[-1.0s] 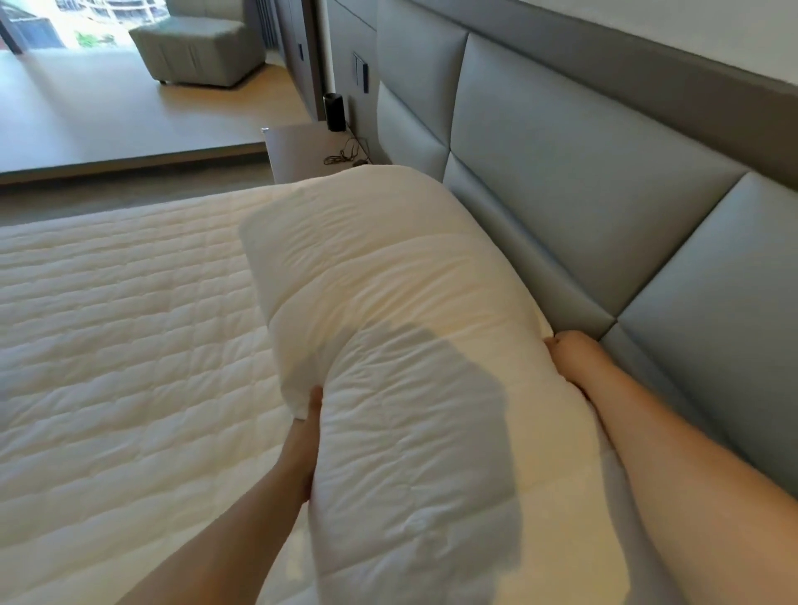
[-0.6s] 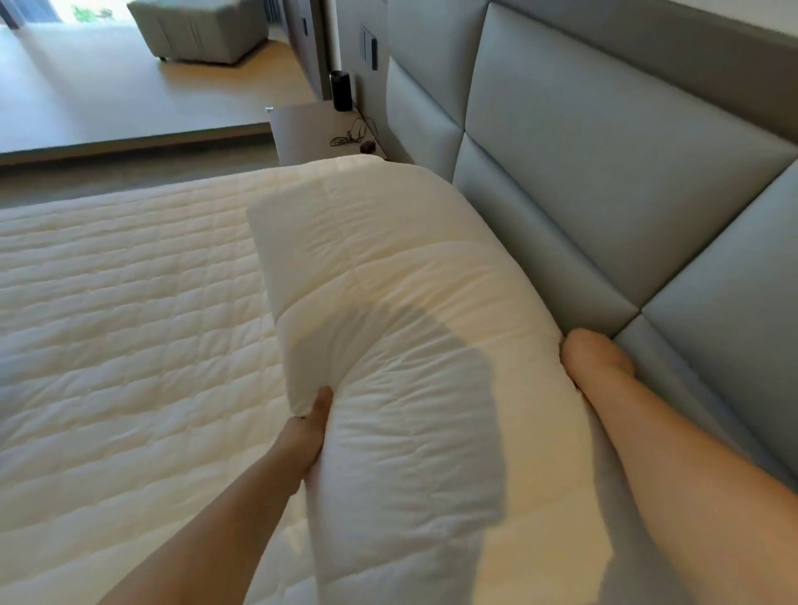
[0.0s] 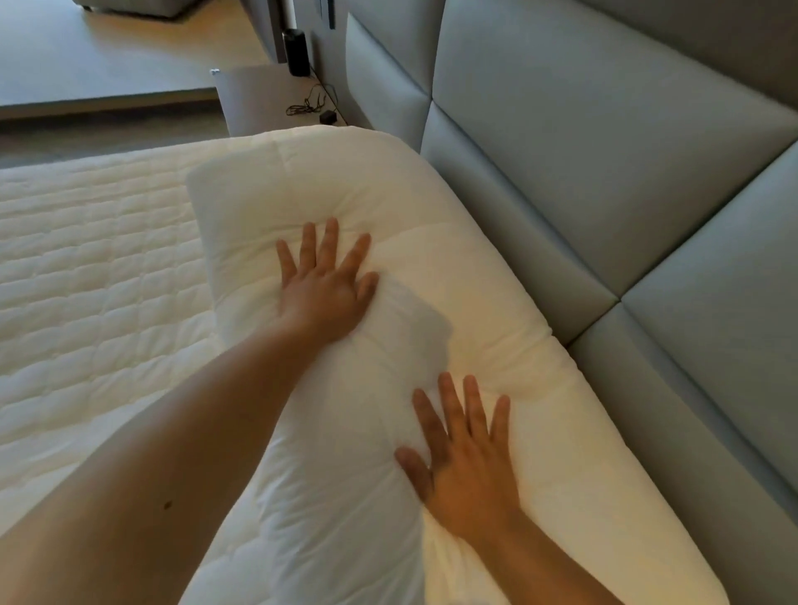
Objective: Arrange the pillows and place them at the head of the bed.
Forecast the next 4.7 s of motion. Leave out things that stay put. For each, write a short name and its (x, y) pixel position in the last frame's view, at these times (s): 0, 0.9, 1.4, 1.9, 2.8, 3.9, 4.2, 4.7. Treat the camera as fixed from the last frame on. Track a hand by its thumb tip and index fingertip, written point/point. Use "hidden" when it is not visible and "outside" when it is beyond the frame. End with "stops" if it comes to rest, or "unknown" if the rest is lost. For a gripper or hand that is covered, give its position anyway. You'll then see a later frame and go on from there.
left hand: (372, 272)/(361, 234) (386, 239)/(377, 211) (392, 248)/(382, 223) (330, 341)/(325, 303) outside outside outside unknown
right hand: (402, 449)/(421, 392) (395, 428)/(410, 389) (397, 418)/(411, 377) (395, 429)/(408, 391) outside outside outside outside

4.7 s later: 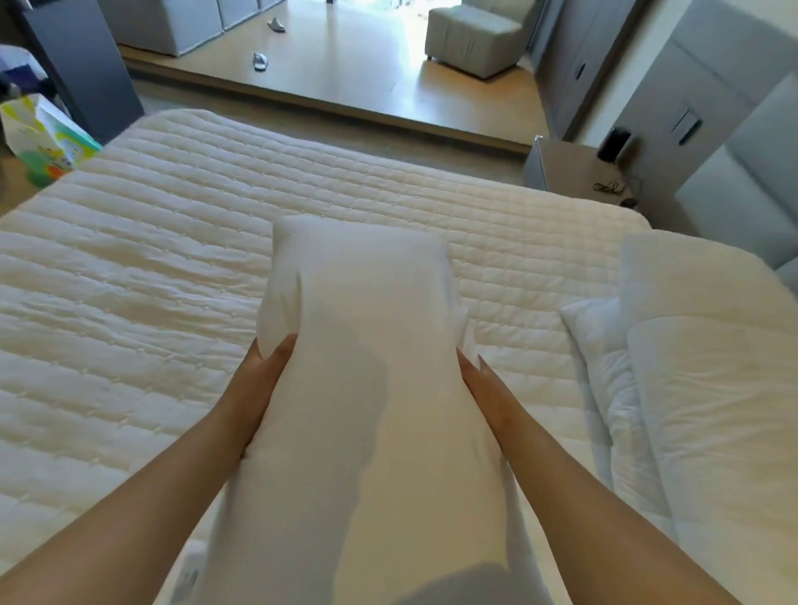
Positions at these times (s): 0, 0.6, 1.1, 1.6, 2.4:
smooth white pillow: (372, 405) outside outside outside outside
left hand: (298, 332)/(293, 323) outside outside/(797, 358) outside/(770, 376) outside
right hand: (453, 344)/(455, 338) outside outside outside outside

